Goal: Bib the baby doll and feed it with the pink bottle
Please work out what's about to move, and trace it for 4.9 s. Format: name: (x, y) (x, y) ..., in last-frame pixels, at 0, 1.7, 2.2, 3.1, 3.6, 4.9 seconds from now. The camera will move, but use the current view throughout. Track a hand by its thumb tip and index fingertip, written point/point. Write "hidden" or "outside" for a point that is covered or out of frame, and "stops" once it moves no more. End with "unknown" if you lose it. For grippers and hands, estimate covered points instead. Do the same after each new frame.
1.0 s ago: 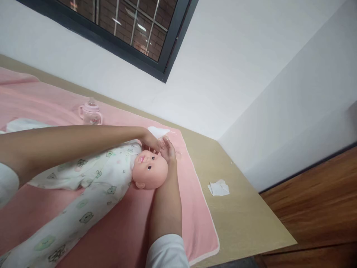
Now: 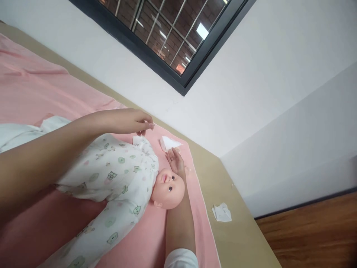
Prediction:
white cloth wipe: (171, 143) (158, 157) (154, 149) (155, 183) (154, 181) (158, 173)
right hand: (175, 151)/(173, 148) (173, 145)/(175, 130) (183, 139)/(190, 127) (174, 159)/(174, 157) stops

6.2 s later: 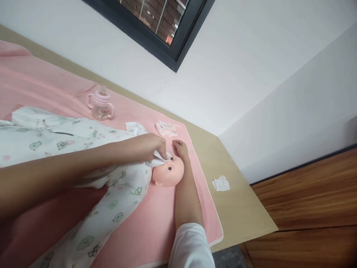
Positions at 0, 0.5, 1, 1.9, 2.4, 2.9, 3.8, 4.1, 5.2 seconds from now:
white cloth wipe: (159, 159) (160, 156) (158, 152) (158, 158) (158, 156) (159, 152) stops
left hand: (151, 157)/(163, 163) (151, 154)/(161, 159) (147, 147)/(161, 154) (157, 159)/(159, 162) (154, 154)/(157, 159) (157, 150)/(157, 155) (154, 149)/(159, 152) (154, 150)/(161, 155) unknown

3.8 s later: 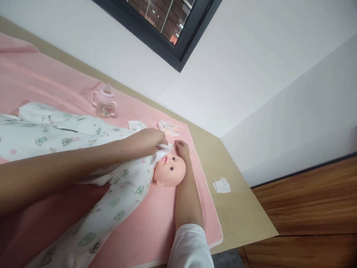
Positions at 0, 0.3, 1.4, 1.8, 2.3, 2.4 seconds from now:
white cloth wipe: (162, 151) (163, 153) (162, 151) (162, 151) (158, 129) (158, 125)
right hand: (176, 139)/(175, 138) (176, 141)/(174, 141) (176, 143)/(175, 141) (176, 142)/(175, 141) (182, 133)/(181, 131) (182, 130)/(182, 126)

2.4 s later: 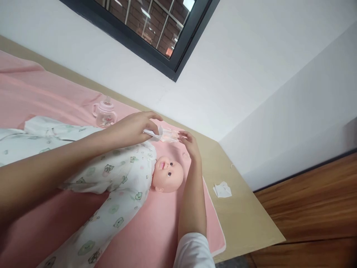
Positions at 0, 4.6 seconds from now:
white cloth wipe: (155, 132) (165, 131)
pink baby bottle: (105, 113) (129, 116)
left hand: (147, 133)/(155, 136) (139, 121)/(143, 85)
right hand: (179, 136)/(179, 132) (196, 134)/(197, 133)

